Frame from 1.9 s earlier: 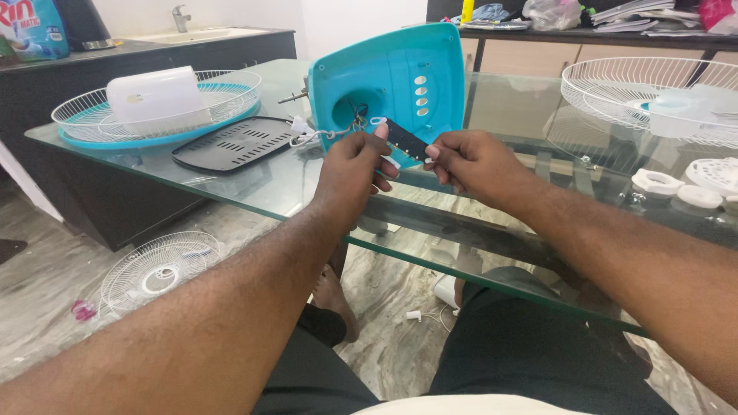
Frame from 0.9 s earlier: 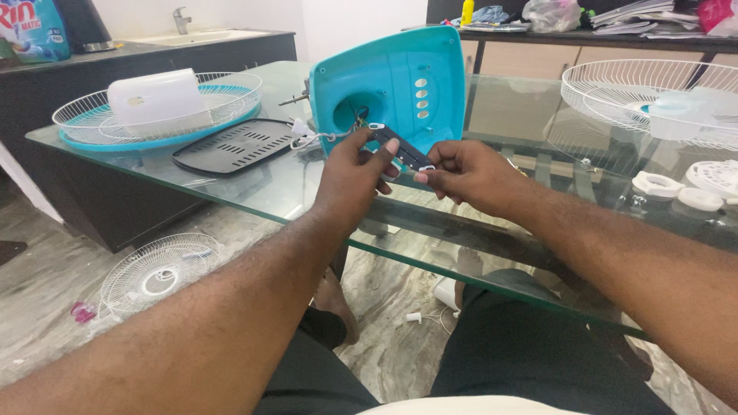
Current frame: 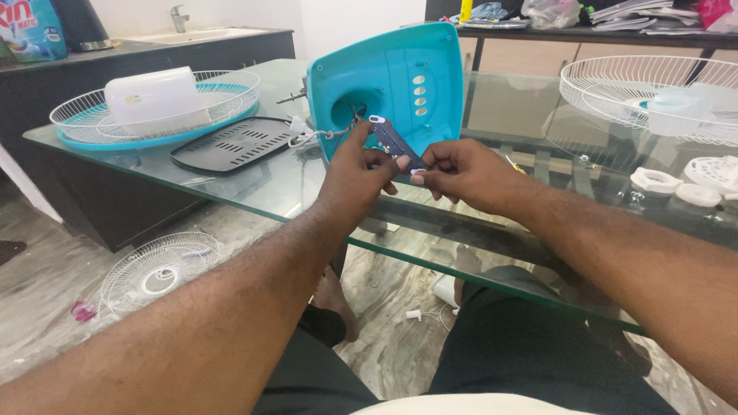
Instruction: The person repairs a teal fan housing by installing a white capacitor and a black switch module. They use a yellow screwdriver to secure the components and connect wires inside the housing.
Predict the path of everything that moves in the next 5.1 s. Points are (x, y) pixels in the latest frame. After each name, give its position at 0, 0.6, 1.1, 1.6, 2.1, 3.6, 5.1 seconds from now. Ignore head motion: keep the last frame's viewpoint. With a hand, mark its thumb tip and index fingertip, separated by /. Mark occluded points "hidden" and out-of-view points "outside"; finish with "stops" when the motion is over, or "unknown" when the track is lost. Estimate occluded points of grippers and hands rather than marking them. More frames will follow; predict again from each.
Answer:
black switch module: (395, 144) (414, 146) (415, 140) (416, 143) (416, 146) (412, 145) (456, 114)
left hand: (406, 160)/(386, 126) (393, 144)/(393, 141) (411, 163)/(402, 157) (428, 180)/(410, 169) (429, 180)/(415, 171) (405, 148)/(402, 145) (329, 119)/(311, 111)
right hand: (414, 178)/(426, 186) (444, 139)/(443, 155) (432, 150)/(434, 137) (422, 166)/(418, 132) (426, 172)/(419, 146) (424, 159)/(408, 146) (453, 142)/(458, 132)

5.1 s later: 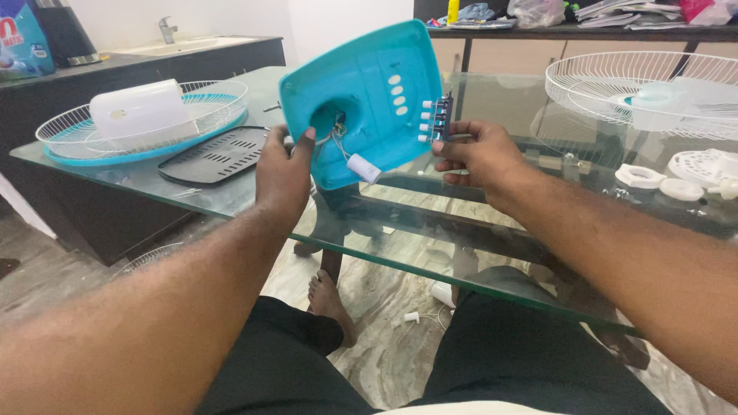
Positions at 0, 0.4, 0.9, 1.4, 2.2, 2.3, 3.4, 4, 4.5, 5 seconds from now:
black switch module: (438, 120) (444, 119) (456, 118) (470, 122) (464, 153) (462, 158) (462, 161) (467, 153) stops
yellow screwdriver: hidden hidden hidden hidden hidden hidden hidden (526, 185) (536, 120) (525, 149)
left hand: (314, 130)/(296, 122) (333, 146)/(308, 145) (331, 152)/(316, 147) (328, 145)/(311, 148) (328, 149)/(308, 145) (329, 149)/(308, 147) (333, 149)/(314, 141) (332, 150)/(314, 139) (331, 149)/(314, 143) (333, 149)/(316, 146)
right hand: (437, 147)/(442, 137) (441, 147)/(446, 135) (451, 142)/(459, 130) (467, 145)/(480, 135) (455, 169)/(451, 145) (453, 174)/(453, 154) (448, 181)/(450, 154) (513, 184)/(542, 185) (540, 138)/(545, 141) (517, 174)/(522, 161)

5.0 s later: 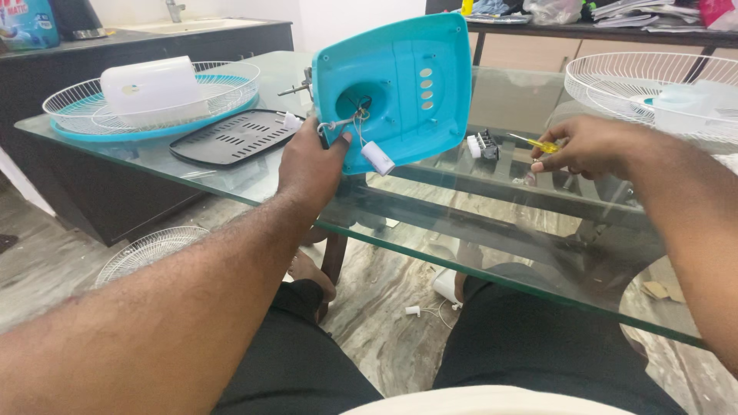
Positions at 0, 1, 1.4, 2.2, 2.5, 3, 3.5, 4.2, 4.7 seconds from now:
yellow screwdriver: (541, 145) (558, 121) (542, 141) (532, 141) (556, 127) (541, 140) (542, 140) (537, 134) (541, 133)
right hand: (532, 170)/(536, 157) (546, 141)/(557, 138) (525, 163)/(544, 153) (523, 162)/(533, 154) (546, 153)/(556, 146) (528, 166)/(537, 157) (536, 163)/(539, 158) (528, 154)/(533, 152) (534, 157)/(536, 154)

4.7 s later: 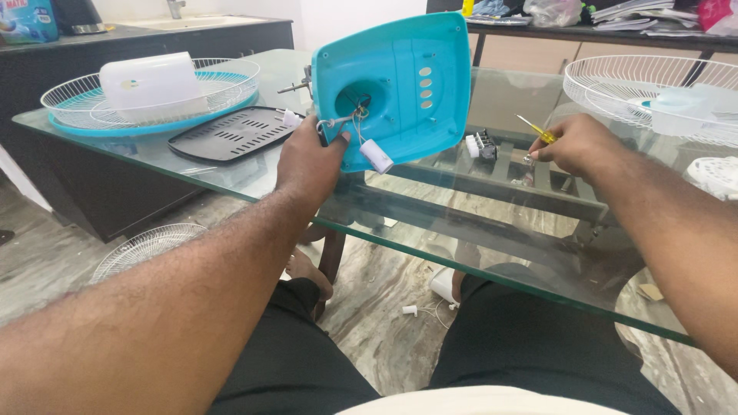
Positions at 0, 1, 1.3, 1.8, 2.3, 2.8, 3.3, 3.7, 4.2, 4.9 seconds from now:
teal fan housing: (391, 91) (391, 91) (391, 91) (391, 92) (391, 92) (390, 92) (391, 92) (381, 91) (379, 91) (371, 93)
yellow screwdriver: (541, 133) (532, 135) (532, 136) (534, 136) (534, 136) (540, 120) (442, 148) (427, 149) (429, 154) (431, 159)
left hand: (347, 134)/(331, 128) (347, 134)/(331, 130) (347, 135)/(331, 129) (347, 134)/(331, 129) (348, 135)/(332, 129) (346, 135)/(332, 127) (344, 133)/(326, 122) (319, 127)/(307, 112) (328, 131)/(310, 120) (304, 96)/(290, 115)
right hand: (534, 156)/(535, 153) (519, 160)/(534, 154) (525, 162)/(532, 157) (528, 161)/(533, 156) (529, 160)/(533, 155) (526, 139)/(542, 135) (448, 161)/(444, 150) (442, 160)/(434, 156) (445, 168)/(435, 162) (444, 172)/(436, 164)

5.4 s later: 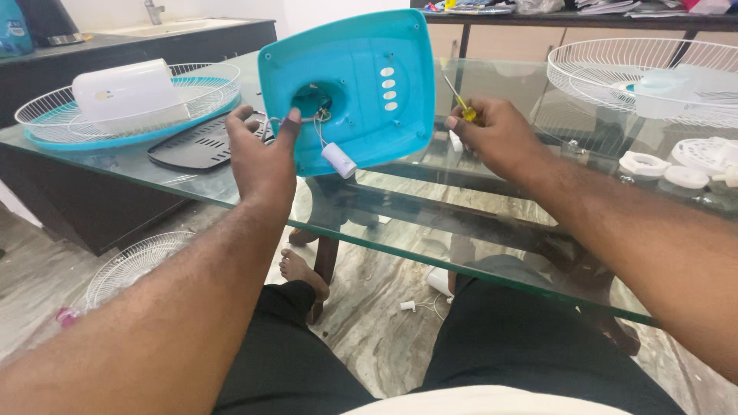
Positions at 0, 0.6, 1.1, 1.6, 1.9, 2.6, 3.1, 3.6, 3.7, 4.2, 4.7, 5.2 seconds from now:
yellow screwdriver: (464, 107) (436, 147) (433, 148) (433, 151) (435, 151) (432, 154) (432, 154) (430, 154) (430, 154) (418, 154) (430, 139) (430, 147)
bundled white power cord: (263, 127) (257, 134) (248, 145) (233, 156) (230, 170) (208, 172) (342, 153) (366, 132) (360, 133) (330, 192) (171, 151) (164, 181)
left hand: (294, 115)/(249, 109) (247, 131)/(247, 129) (264, 158)/(248, 123) (220, 158)/(231, 139) (196, 169)/(213, 178) (196, 168)/(175, 173) (330, 129)/(322, 111) (316, 131)/(326, 139) (319, 144)/(331, 149) (307, 151)/(337, 151) (123, 38)/(207, 69) (165, 133)/(173, 120)
right hand: (449, 122)/(452, 125) (426, 161)/(431, 160) (424, 165)/(429, 160) (424, 167)/(429, 163) (426, 167)/(428, 161) (426, 171)/(427, 166) (425, 170)/(429, 165) (424, 172)/(427, 161) (424, 172)/(427, 161) (410, 170)/(415, 172) (420, 154)/(408, 145) (423, 161)/(413, 153)

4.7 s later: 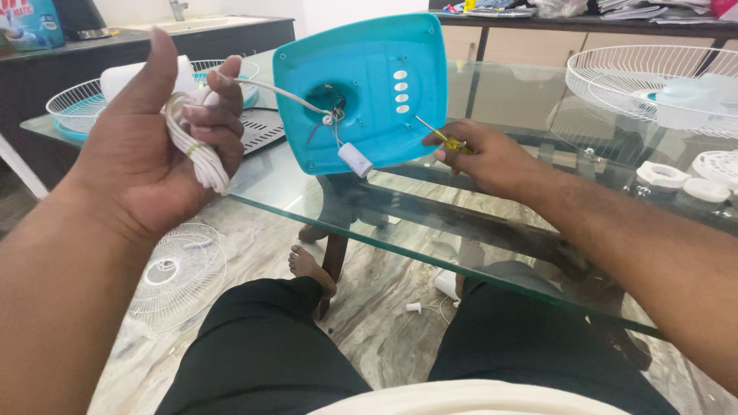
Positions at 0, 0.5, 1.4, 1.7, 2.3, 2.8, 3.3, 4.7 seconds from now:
yellow screwdriver: (446, 139) (445, 148) (443, 151) (443, 152) (444, 152) (444, 147) (442, 149) (430, 146)
bundled white power cord: (197, 142) (185, 171) (237, 88) (255, 105) (240, 131) (261, 120) (253, 129) (253, 129)
left hand: (155, 31)/(232, 63) (187, 124)/(195, 112) (234, 115)/(251, 81) (242, 115)/(274, 103) (240, 147)/(246, 133) (240, 124)/(247, 91) (358, 97)/(373, 52) (332, 137)/(341, 107)
right hand: (435, 155)/(424, 145) (438, 161)/(428, 153) (435, 165)/(429, 164) (434, 166)/(429, 166) (433, 166)/(430, 164) (434, 164)/(429, 160) (434, 164)/(430, 162) (437, 162)/(431, 150)

